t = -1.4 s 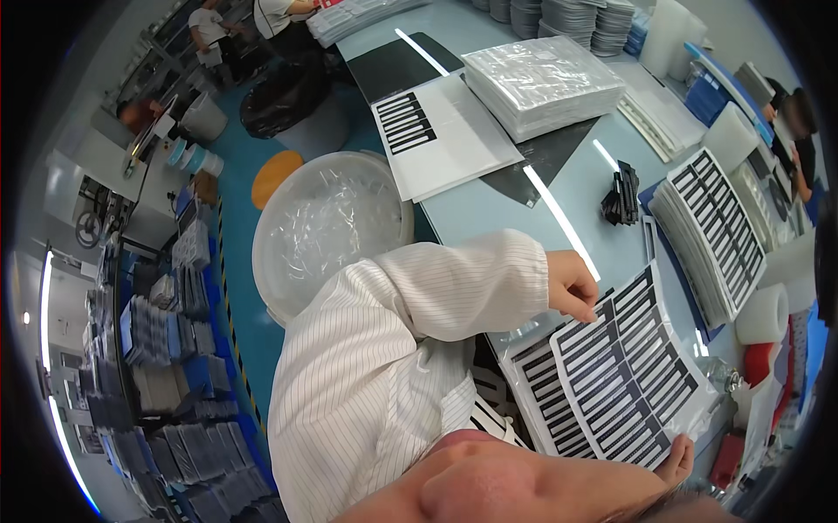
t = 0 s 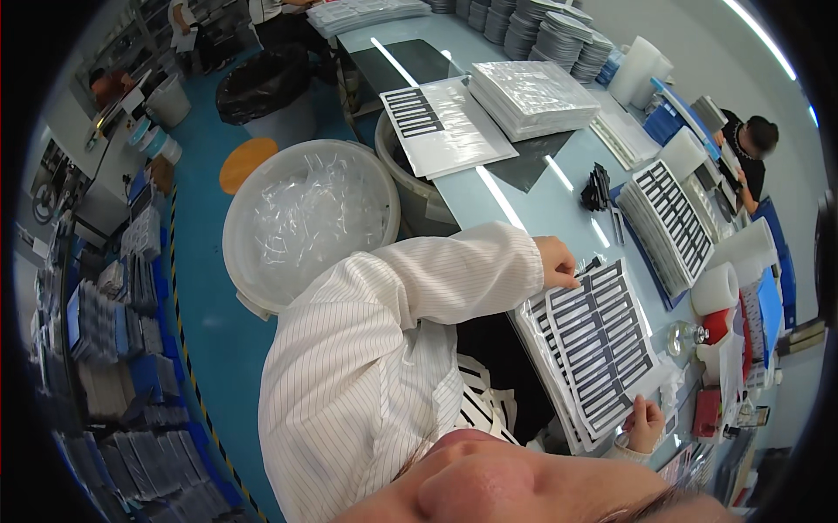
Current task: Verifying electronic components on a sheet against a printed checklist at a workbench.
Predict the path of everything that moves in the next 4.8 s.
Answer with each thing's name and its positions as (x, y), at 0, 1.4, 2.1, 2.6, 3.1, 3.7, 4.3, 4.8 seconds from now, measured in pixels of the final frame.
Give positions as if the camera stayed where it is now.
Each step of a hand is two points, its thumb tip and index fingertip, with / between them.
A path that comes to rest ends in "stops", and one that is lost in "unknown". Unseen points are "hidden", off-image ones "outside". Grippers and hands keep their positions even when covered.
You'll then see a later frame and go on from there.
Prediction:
full white sheet of black frame parts: (601, 346) (595, 344) (613, 308) stops
white backing sheet with a few black frame parts: (445, 126) (445, 126) (445, 129) (450, 139) (468, 181) stops
single black frame part: (431, 109) (431, 109) (427, 131) (429, 145) (456, 188) (459, 201) stops
left hand: (574, 286)/(560, 281) (411, 152)/(411, 155) (401, 130)/(398, 141) (408, 141)/(410, 151) (436, 185)/(438, 198) (438, 193)/(451, 214) stops
right hand: (642, 397)/(635, 408) (631, 408)/(626, 419) (675, 397)/(673, 411) (649, 275)/(655, 286) (488, 193)/(499, 171) (454, 205)/(470, 183) stops

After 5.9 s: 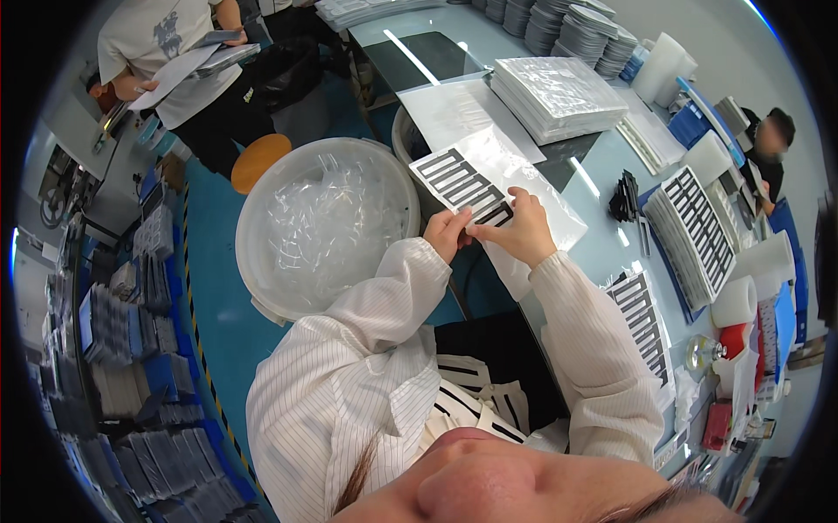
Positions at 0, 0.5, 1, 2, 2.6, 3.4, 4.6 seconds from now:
white backing sheet with a few black frame parts: (500, 200) (502, 198) (503, 197) (506, 193) (506, 189) (501, 193) (496, 173)
single black frame part: (495, 216) (497, 215) (497, 216) (500, 210) (497, 216) (596, 308) (682, 371)
left hand: (466, 208)/(471, 230) (470, 211)/(475, 234) (468, 214)/(476, 232) (461, 203)/(469, 223) (461, 196)/(469, 205) (464, 195)/(464, 216) (462, 181)/(456, 201)
right hand: (475, 233)/(517, 191) (477, 234)/(514, 192) (477, 235)/(514, 188) (480, 226)/(520, 178) (471, 243)/(514, 176) (575, 335)/(623, 263) (668, 381)/(708, 354)

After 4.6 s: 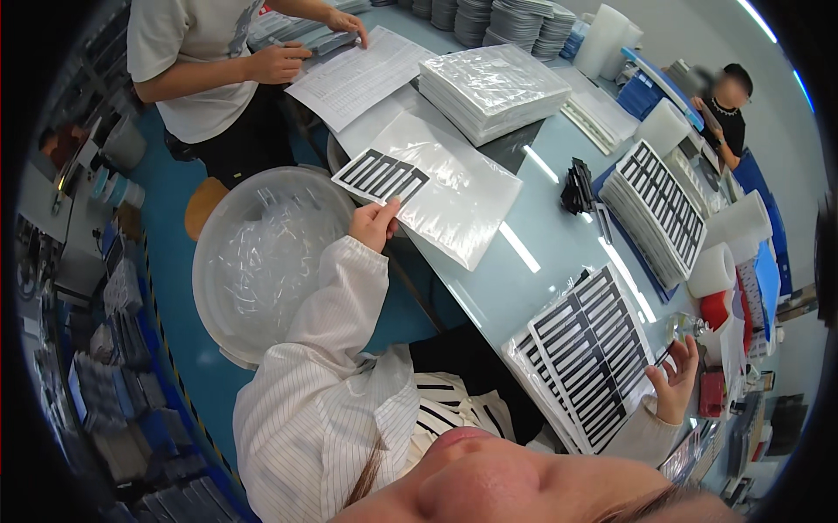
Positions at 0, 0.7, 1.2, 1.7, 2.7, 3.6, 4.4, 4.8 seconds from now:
single black frame part: (663, 357) (657, 356) (656, 355) (655, 355) hidden (654, 356) (647, 368) (646, 364)

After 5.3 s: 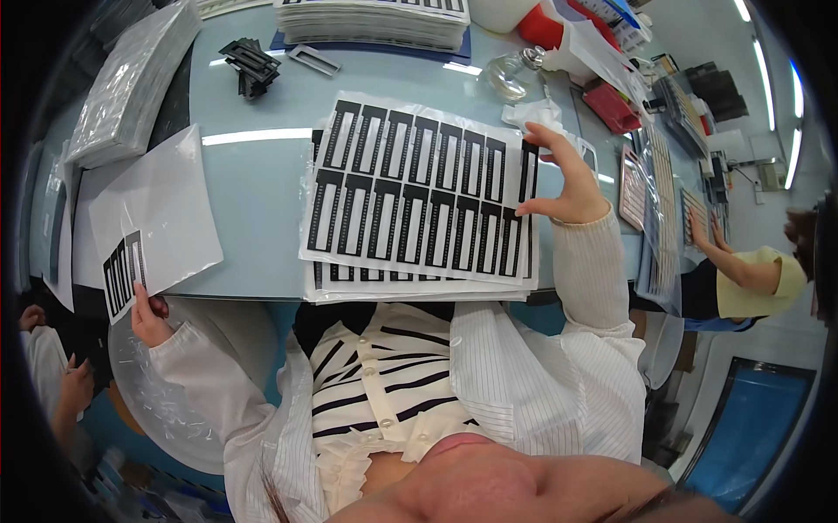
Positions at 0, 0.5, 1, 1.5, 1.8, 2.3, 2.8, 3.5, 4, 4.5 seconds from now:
full white sheet of black frame parts: (414, 188) (414, 188) (414, 188) (414, 188) (414, 188) (414, 188) (414, 188) (420, 194) (408, 203) (410, 207)
white backing sheet with a few black frame parts: (153, 220) (152, 218) (152, 218) (158, 215) (159, 228) (131, 226) (122, 227) (122, 219) stops
single black frame part: (528, 174) (521, 174) (517, 174) (520, 170) (513, 175) stops
left hand: (134, 284)/(152, 301) (135, 282)/(153, 303) (136, 282)/(154, 302) (141, 274)/(158, 290) (138, 285)/(155, 302) (112, 280)/(130, 300) (98, 281)/(105, 290) (303, 184)/(289, 189) (299, 201)/(288, 206) (298, 204)/(287, 214)
right hand: (523, 210)/(534, 125) (519, 209)/(520, 130) (518, 210)/(520, 130) (522, 199)/(524, 135) (533, 182)/(539, 127) (559, 167)/(567, 130) (561, 173)/(566, 144) (526, 184)/(540, 141) (517, 176)/(520, 138) (520, 152)/(522, 140)

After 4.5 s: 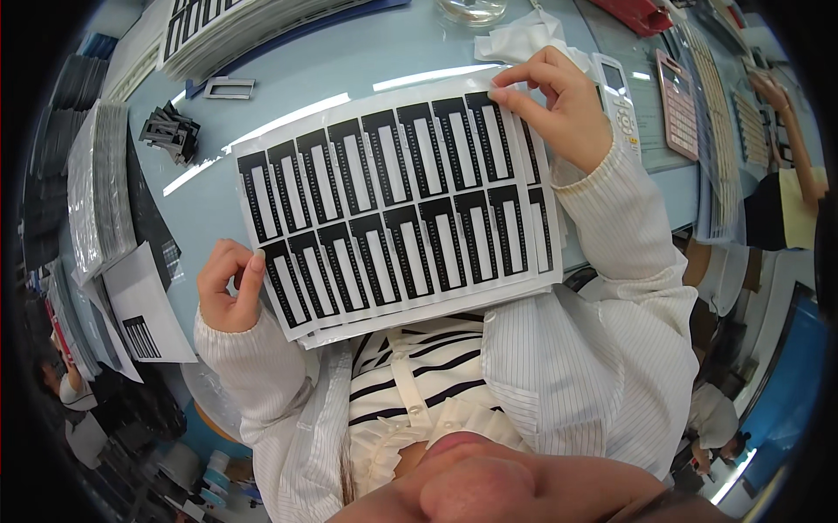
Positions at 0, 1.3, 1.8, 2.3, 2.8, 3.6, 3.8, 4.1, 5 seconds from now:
full white sheet of black frame parts: (382, 211) (383, 206) (384, 210) (381, 214) (380, 211) (384, 202) (388, 207) (405, 189) outside
single black frame part: (491, 136) (490, 123) (492, 124) (482, 129) (475, 134) (461, 139) (458, 140) (490, 113) hidden
left hand: (259, 260)/(255, 273) (238, 266)/(251, 276) (241, 263)/(252, 284) (245, 272)/(254, 290) (250, 276)/(256, 291) (298, 321)/(266, 276) (312, 330)/(263, 270) (333, 357)/(264, 272) (234, 268)/(247, 255)
right hand: (504, 98)/(503, 79) (533, 135)/(535, 156) (544, 129)/(553, 150) (550, 131)/(556, 153) (550, 130)/(555, 151) (525, 135)/(528, 151) (524, 132)/(526, 150) (522, 131)/(522, 142) unknown

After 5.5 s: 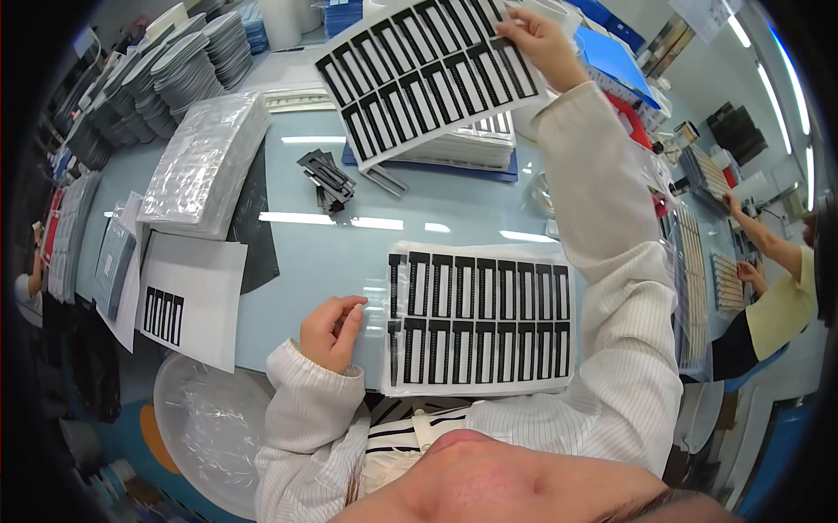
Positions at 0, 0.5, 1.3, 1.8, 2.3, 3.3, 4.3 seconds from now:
full white sheet of black frame parts: (424, 72) (429, 101) stops
single black frame part: (492, 13) (491, 79) (483, 89) stops
plastic-wrapped pack of grey-blue strips: (114, 263) (114, 263) (114, 263) (114, 268) (120, 252) (168, 200) (167, 215)
printed paper checklist: (126, 285) (126, 285) (126, 285) (126, 285) (126, 285) (126, 285) (69, 333)
left hand: (356, 312)/(361, 305) (358, 317)/(363, 310) (180, 350)/(183, 346) (113, 303)/(95, 312) (126, 288)/(98, 248) (166, 237)/(135, 165) (72, 317)/(66, 326)
right hand: (505, 29)/(498, 24) (497, 87)/(504, 84) (526, 167)/(531, 151) (600, 213)/(599, 207) (622, 250)/(623, 246) (598, 247)/(595, 242) (587, 296)/(583, 289)

